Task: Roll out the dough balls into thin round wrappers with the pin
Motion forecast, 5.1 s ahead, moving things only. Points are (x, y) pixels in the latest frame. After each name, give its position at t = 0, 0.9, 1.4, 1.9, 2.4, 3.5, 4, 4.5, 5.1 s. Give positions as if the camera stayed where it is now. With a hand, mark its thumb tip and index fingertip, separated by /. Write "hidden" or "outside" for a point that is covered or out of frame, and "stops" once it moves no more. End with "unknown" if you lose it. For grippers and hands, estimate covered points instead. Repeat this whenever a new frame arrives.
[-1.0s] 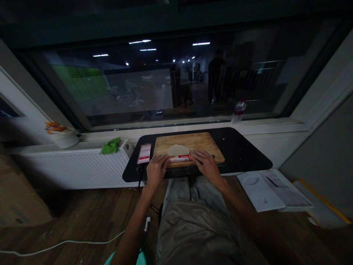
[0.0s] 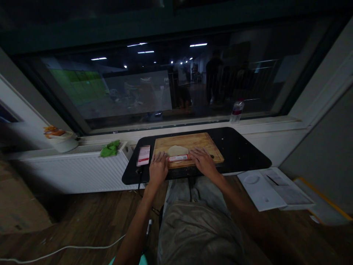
left hand: (167, 158)/(169, 154) (167, 152)/(168, 153) stops
right hand: (192, 156)/(187, 151) (191, 149)/(189, 150) (193, 153)/(189, 150) (193, 156)/(190, 150) (190, 146)/(189, 148) (192, 151)/(191, 149) (189, 142)/(189, 145) (191, 145)/(192, 147) (194, 153)/(193, 150)

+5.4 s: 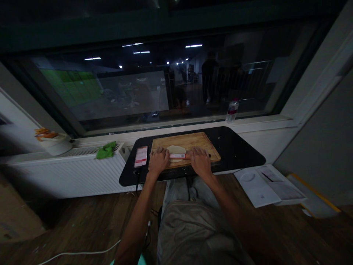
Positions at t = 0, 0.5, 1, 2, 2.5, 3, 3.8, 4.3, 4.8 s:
left hand: (167, 151)/(168, 153) (167, 151)/(167, 153) (167, 151)/(167, 153) (166, 148)/(167, 147) (165, 148)/(167, 148) (164, 151)/(166, 149) (164, 155)/(165, 153) (164, 158)/(166, 154) (164, 152)/(165, 152)
right hand: (191, 152)/(190, 150) (188, 142)/(188, 145) (191, 149)/(191, 149) (190, 142)/(191, 146) (190, 149)/(191, 151) (189, 152)/(189, 154) (189, 150)/(189, 151) (191, 154)/(189, 150) (189, 149)/(188, 149)

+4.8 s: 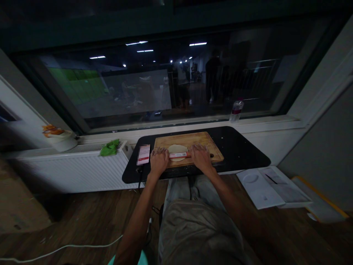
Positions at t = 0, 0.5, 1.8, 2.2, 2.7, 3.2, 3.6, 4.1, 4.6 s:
wooden rolling pin with red and white label: (178, 155) (178, 158) (178, 160) (179, 156) (184, 135) (184, 136) stops
left hand: (167, 151)/(167, 151) (167, 156)/(169, 153) (167, 163)/(170, 160) (166, 157)/(168, 154) (177, 151)/(172, 145) (190, 154)/(180, 146) (187, 151)/(173, 143) (186, 157)/(182, 146) (181, 150)/(171, 152)
right hand: (192, 149)/(191, 149) (193, 154)/(190, 150) (191, 160)/(188, 158) (191, 157)/(187, 153) (194, 143)/(192, 140) stops

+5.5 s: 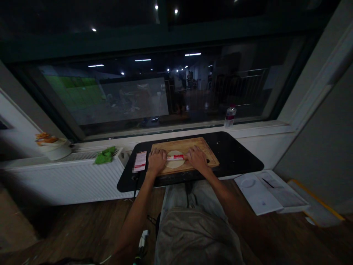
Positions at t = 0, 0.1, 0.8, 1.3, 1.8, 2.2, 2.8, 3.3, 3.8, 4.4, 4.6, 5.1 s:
wooden rolling pin with red and white label: (175, 158) (175, 157) (175, 152) (174, 150) (174, 152) (175, 153) (175, 158) (176, 161) (176, 163) (176, 164) stops
left hand: (164, 153)/(164, 153) (164, 151)/(164, 150) (164, 147)/(163, 146) (167, 147)/(165, 146) (165, 149)/(165, 150) (164, 153)/(165, 154) (164, 156)/(166, 156) (165, 162)/(167, 160) (166, 165)/(167, 162) (164, 166)/(167, 164) (164, 167)/(167, 165) (164, 168)/(167, 167)
right hand: (188, 152)/(188, 153) (188, 151)/(189, 151) (185, 142)/(185, 142) (185, 141)/(184, 139) unknown

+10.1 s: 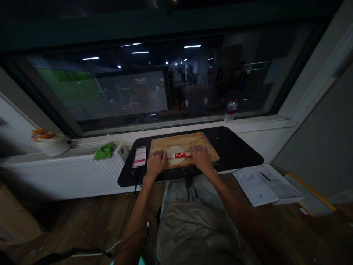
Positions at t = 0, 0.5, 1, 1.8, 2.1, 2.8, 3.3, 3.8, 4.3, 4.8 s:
right hand: (192, 149)/(190, 148) (194, 156)/(191, 152) (191, 146)/(190, 146) (193, 150)/(192, 149) (195, 155)/(192, 152) (193, 149)/(191, 149) (192, 144)/(191, 146) (194, 156)/(192, 152) (194, 154)/(192, 152) (192, 145)/(191, 147)

